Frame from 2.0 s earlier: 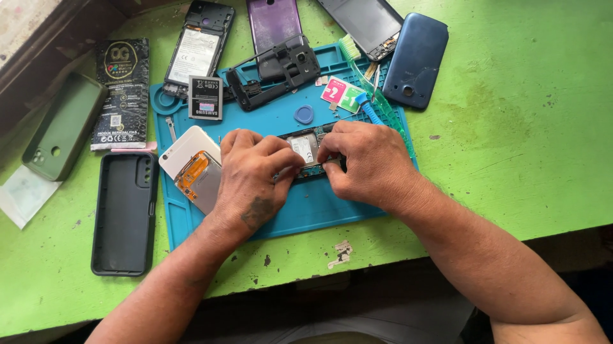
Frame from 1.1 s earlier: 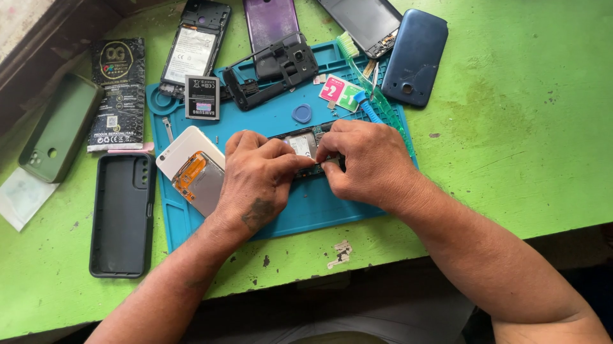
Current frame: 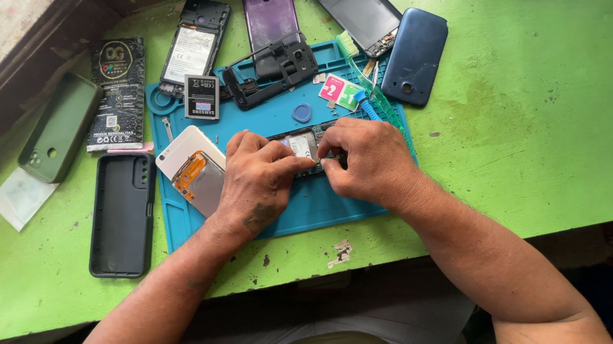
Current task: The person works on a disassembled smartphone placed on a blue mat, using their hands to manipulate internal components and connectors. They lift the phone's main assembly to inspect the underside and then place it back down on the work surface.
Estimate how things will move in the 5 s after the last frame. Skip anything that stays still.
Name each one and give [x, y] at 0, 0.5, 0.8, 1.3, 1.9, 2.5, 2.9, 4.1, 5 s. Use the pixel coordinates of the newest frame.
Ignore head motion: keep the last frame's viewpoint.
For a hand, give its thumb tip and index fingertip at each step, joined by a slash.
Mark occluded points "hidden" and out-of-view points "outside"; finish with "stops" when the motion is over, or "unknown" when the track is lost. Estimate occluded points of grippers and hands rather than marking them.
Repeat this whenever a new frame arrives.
left hand: [294, 162]/[311, 166] [295, 164]/[312, 166] [296, 165]/[313, 166] [295, 164]/[313, 167] [295, 166]/[311, 168] [295, 170]/[312, 169] [293, 172]/[313, 168] [296, 175]/[312, 162] [301, 174]/[313, 162]

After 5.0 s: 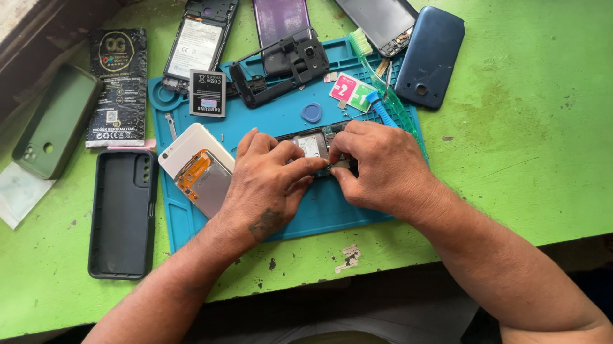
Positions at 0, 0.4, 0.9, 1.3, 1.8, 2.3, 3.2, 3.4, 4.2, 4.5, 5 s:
left hand: [310, 176]/[323, 164] [310, 176]/[322, 166] [309, 171]/[318, 171] [309, 169]/[316, 169] [307, 166]/[320, 169] [307, 165]/[320, 170] [307, 167]/[318, 170] [306, 166]/[319, 171] [306, 168]/[321, 171] [299, 171]/[323, 170] [296, 173]/[323, 170]

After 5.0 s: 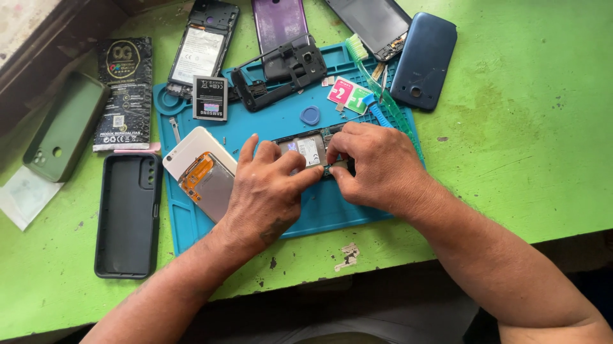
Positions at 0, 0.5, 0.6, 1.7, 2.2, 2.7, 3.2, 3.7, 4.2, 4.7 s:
left hand: [296, 174]/[323, 171] [305, 174]/[315, 154] [307, 179]/[312, 154] [305, 189]/[299, 173] [301, 191]/[298, 172] [297, 186]/[296, 177] [295, 173]/[296, 173] stops
right hand: [333, 169]/[338, 163] [335, 167]/[339, 163] [335, 168]/[339, 163] [336, 158]/[336, 156] [327, 161]/[325, 153] [312, 175]/[313, 170] [312, 171]/[315, 172] stops

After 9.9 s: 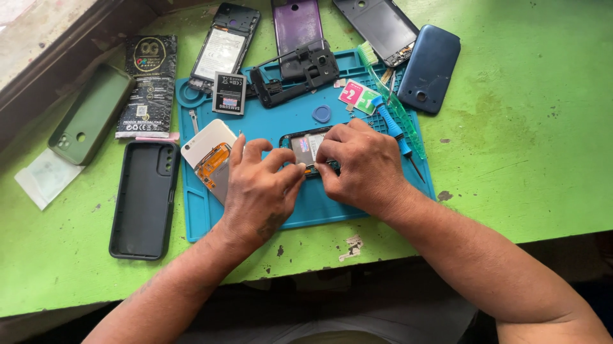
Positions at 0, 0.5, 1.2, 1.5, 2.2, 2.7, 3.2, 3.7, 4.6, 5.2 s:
left hand: [302, 174]/[301, 170] [307, 190]/[304, 167] [308, 191]/[308, 167] [309, 191]/[311, 166] [308, 192]/[318, 165] [312, 194]/[323, 161] [318, 198]/[323, 163] [320, 196]/[314, 157] [318, 197]/[318, 165] [330, 198]/[328, 165]
right hand: [319, 161]/[324, 165] [320, 162]/[325, 165] [323, 163]/[325, 166] [324, 164]/[326, 167] [341, 154]/[327, 164] [344, 156]/[330, 161] [346, 152]/[329, 160] [349, 150]/[327, 157] [353, 147]/[323, 148] [356, 147]/[325, 145]

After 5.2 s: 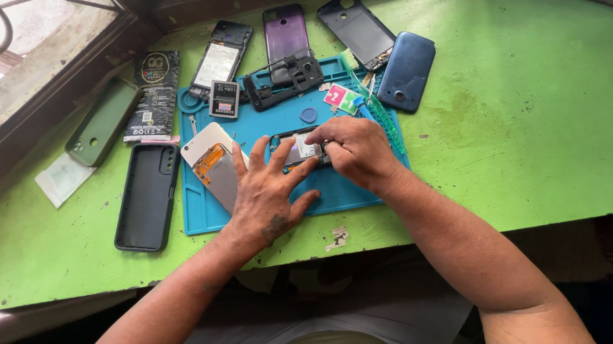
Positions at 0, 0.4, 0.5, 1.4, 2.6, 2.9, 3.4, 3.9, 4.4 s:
left hand: [316, 191]/[312, 160] [318, 187]/[314, 162] [319, 187]/[314, 162] [283, 114]/[288, 97] [232, 103]/[243, 87] [270, 117]/[277, 104] [318, 164]/[314, 146] [309, 174]/[304, 123] [305, 174]/[308, 121]
right hand: [337, 142]/[309, 142] [335, 143]/[309, 141] [336, 139]/[310, 135] [344, 119]/[317, 111] [363, 104]/[336, 97] [360, 106]/[332, 96] [346, 108]/[318, 102] [342, 110]/[318, 106] [341, 109]/[316, 106]

